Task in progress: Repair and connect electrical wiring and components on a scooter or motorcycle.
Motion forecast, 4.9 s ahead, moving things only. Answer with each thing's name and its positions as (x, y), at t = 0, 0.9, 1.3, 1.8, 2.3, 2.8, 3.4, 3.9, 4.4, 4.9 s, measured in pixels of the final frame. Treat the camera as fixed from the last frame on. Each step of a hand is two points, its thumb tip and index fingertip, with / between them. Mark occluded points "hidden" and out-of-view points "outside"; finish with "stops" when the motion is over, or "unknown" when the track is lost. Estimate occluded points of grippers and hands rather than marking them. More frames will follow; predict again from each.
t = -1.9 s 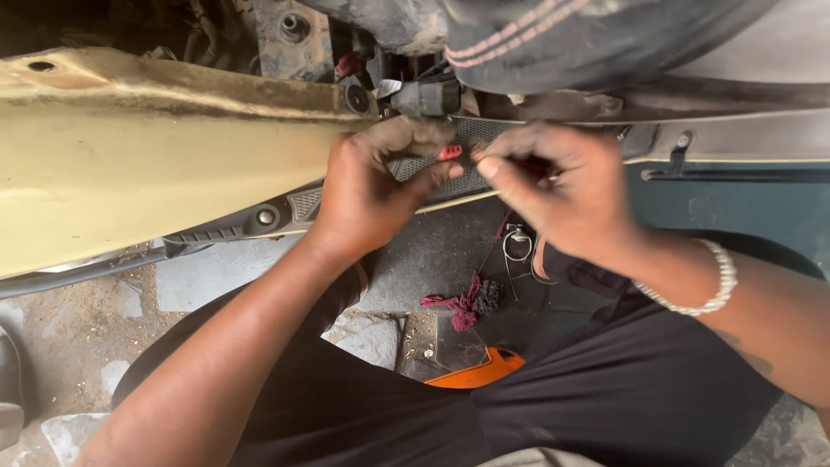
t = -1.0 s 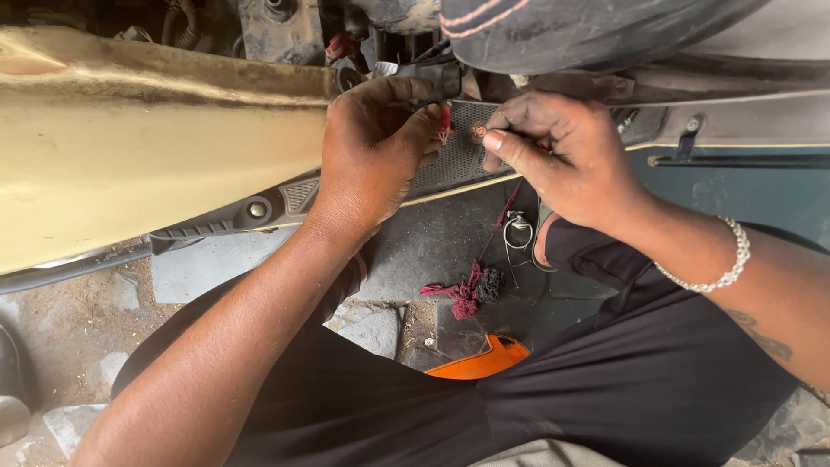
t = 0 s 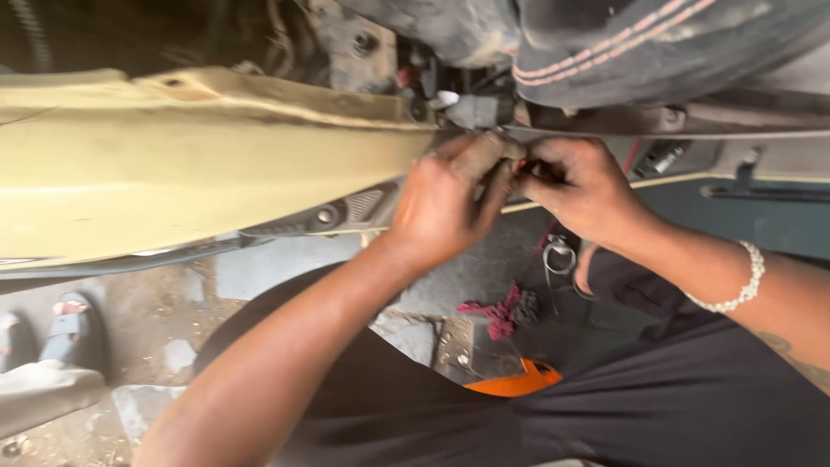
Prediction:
small red connector with thin black lead: (519, 165) (497, 179) (497, 174) (497, 167) (497, 207) (487, 213) (487, 215) (490, 208) (490, 213) hidden
red wire with stripped copper end: (632, 158) (650, 171) (660, 177) (652, 183) (663, 190) (672, 184) (669, 186) (672, 183) (674, 180) (591, 170)
beige wiring harness connector: hidden outside outside outside outside outside (0, 7) outside outside outside
left hand: (509, 166)/(509, 152) (517, 187)/(503, 172) (514, 180)/(488, 181) (413, 155)/(405, 126) outside (21, 27)/(13, 43) (55, 54)/(36, 74) (45, 28)/(20, 51) (55, 23)/(10, 58) (151, 16)/outside
right hand: (518, 183)/(519, 177) (512, 188)/(509, 169) (512, 184)/(506, 168) (514, 182)/(506, 167) (514, 221)/(506, 205) (502, 224)/(500, 211) (503, 225)/(502, 213) (507, 214)/(502, 202) (506, 218)/(497, 203) (446, 177)/(446, 174)

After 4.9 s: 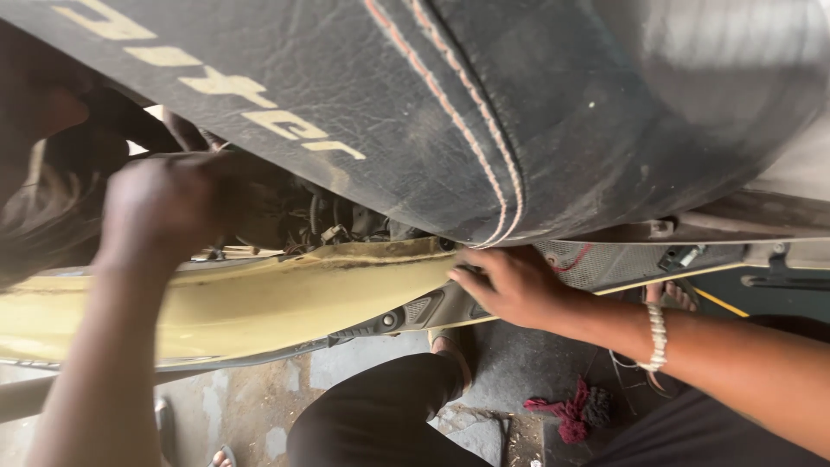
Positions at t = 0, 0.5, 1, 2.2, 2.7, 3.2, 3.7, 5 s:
red wire with stripped copper end: (573, 259) (514, 237) hidden hidden hidden hidden hidden (607, 272)
left hand: (248, 197)/(228, 188) (281, 191)/(289, 178) (249, 221)/(254, 209) (227, 278)/(230, 265) (239, 265)/(241, 254) (297, 185)/(297, 178) (317, 182)/(320, 164) (112, 135)/(94, 148)
right hand: (453, 274)/(456, 268) (349, 216)/(346, 206) (410, 219)/(411, 200) (427, 249)/(427, 233) (426, 254)/(426, 237) (425, 258)/(427, 242) (335, 194)/(344, 183) (493, 364)/(512, 356)

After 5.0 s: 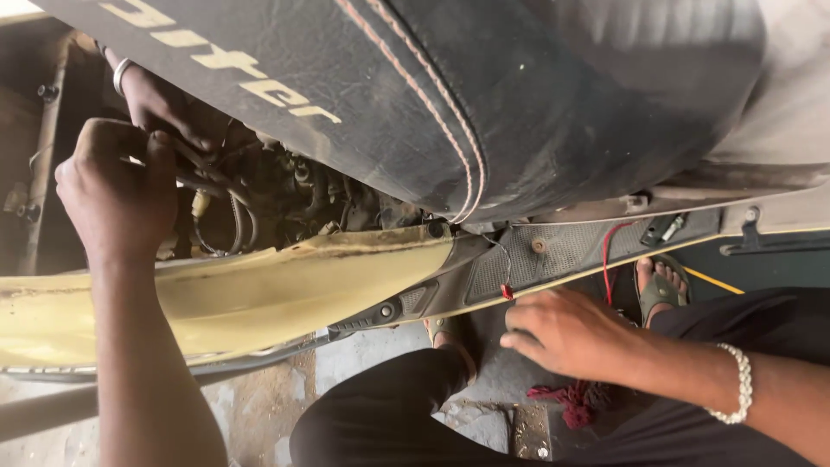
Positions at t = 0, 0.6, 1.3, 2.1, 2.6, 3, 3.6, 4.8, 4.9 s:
left hand: (158, 139)/(143, 151) (142, 159)/(126, 154) (468, 280)/(460, 274) (469, 296)/(466, 281) (467, 317)/(469, 292) (468, 321)/(470, 294) (468, 315)/(468, 290) (469, 306)/(468, 285) (469, 306)/(468, 285)
right hand: (502, 344)/(521, 336) (504, 390)/(516, 370) (493, 332)/(503, 315) (505, 346)/(511, 327) (507, 351)/(517, 334) (508, 361)/(520, 342) stops

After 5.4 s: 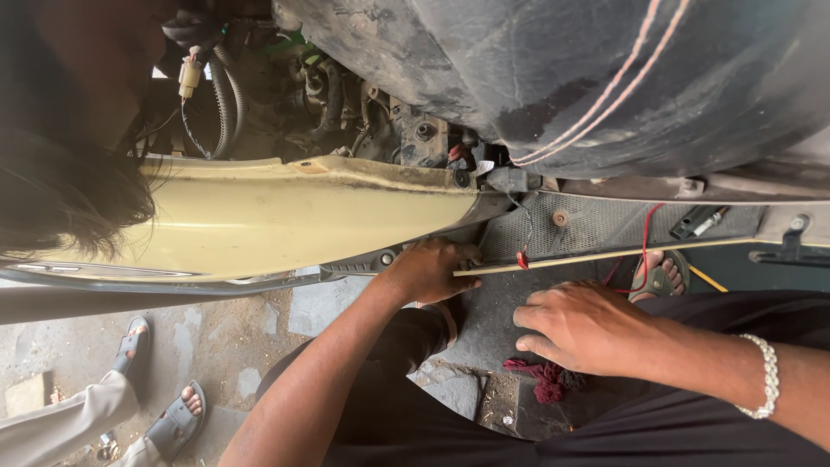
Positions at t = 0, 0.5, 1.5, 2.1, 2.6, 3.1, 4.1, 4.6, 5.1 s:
red wire with stripped copper end: (646, 236) (646, 236) (646, 236) (646, 236) (646, 236) (646, 236) (615, 235) (585, 241) (643, 228)
left hand: (478, 286)/(478, 264) (478, 286)/(477, 265) (478, 286)/(478, 265) (478, 286)/(476, 264) (478, 285)/(477, 263) (478, 284)/(477, 263) (567, 293)/(580, 285) (493, 211)/(494, 172) (482, 178)/(462, 164)
right hand: (523, 349)/(537, 330) (523, 349)/(536, 330) (522, 349)/(535, 331) (524, 351)/(538, 332) (524, 351)/(538, 332) (524, 351)/(538, 332) (560, 272)/(550, 249) (565, 250)/(563, 243) (505, 216)/(511, 214)

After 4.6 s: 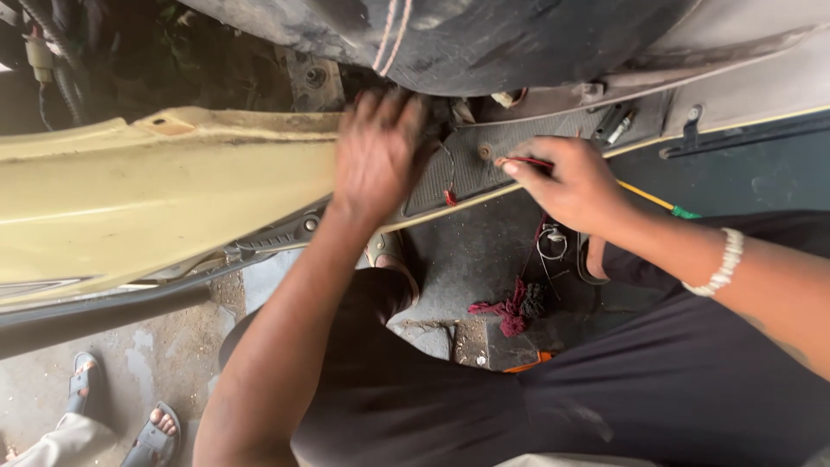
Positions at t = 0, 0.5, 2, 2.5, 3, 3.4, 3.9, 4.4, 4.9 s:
red wire with stripped copper end: (532, 162) (590, 139) (588, 149) (600, 152) (597, 145) (591, 145) (496, 170) (497, 169) (487, 156)
black starter relay: (439, 112) (443, 121) (428, 131) (442, 148) (434, 122) (421, 130) (417, 127) (412, 124) (413, 115)
left hand: (430, 145)/(422, 102) (416, 114)/(392, 103) (416, 132)/(404, 103) (401, 148)/(390, 126) (400, 100)/(397, 92) (393, 100)/(390, 87) (404, 98)/(392, 101) (387, 95)/(386, 95) (385, 98)/(386, 87)
right hand: (507, 170)/(506, 164) (448, 151)/(455, 149) (422, 150)/(436, 117) (436, 179)/(444, 138) (434, 126)/(448, 106) (425, 134)/(425, 122) (406, 121)/(417, 137) (400, 125)/(411, 143) (416, 120)/(408, 117)

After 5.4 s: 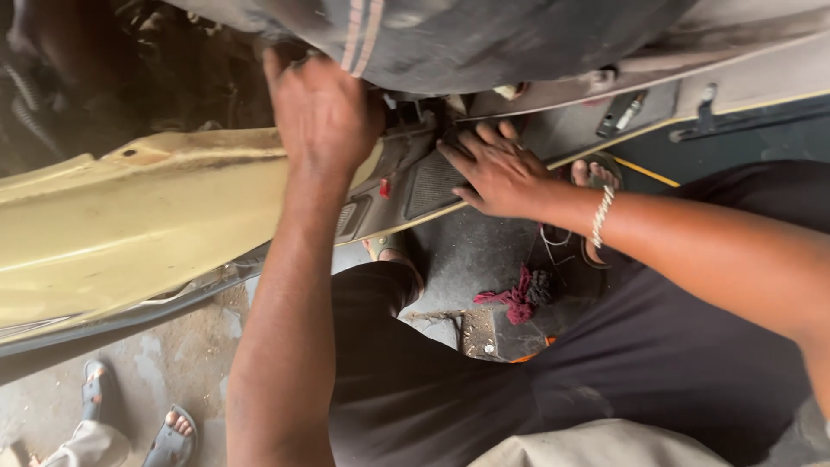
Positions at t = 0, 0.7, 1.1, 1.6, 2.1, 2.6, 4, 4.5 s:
red wire with stripped copper end: hidden hidden (465, 141) (482, 140) (499, 138) (499, 133) (514, 117) (518, 119)
left hand: (355, 89)/(351, 75) (353, 89)/(348, 94) (354, 87)/(354, 89) (358, 87)/(355, 67) (358, 81)/(357, 57) (344, 85)/(342, 72) (393, 134)/(380, 101) (397, 130)/(383, 106)
right hand: (454, 185)/(445, 138) (377, 102)/(379, 105) (373, 110)/(369, 109) (368, 110)/(358, 105) (383, 98)/(381, 80) (391, 113)/(395, 116) (405, 137)/(412, 116) (406, 126)/(412, 116)

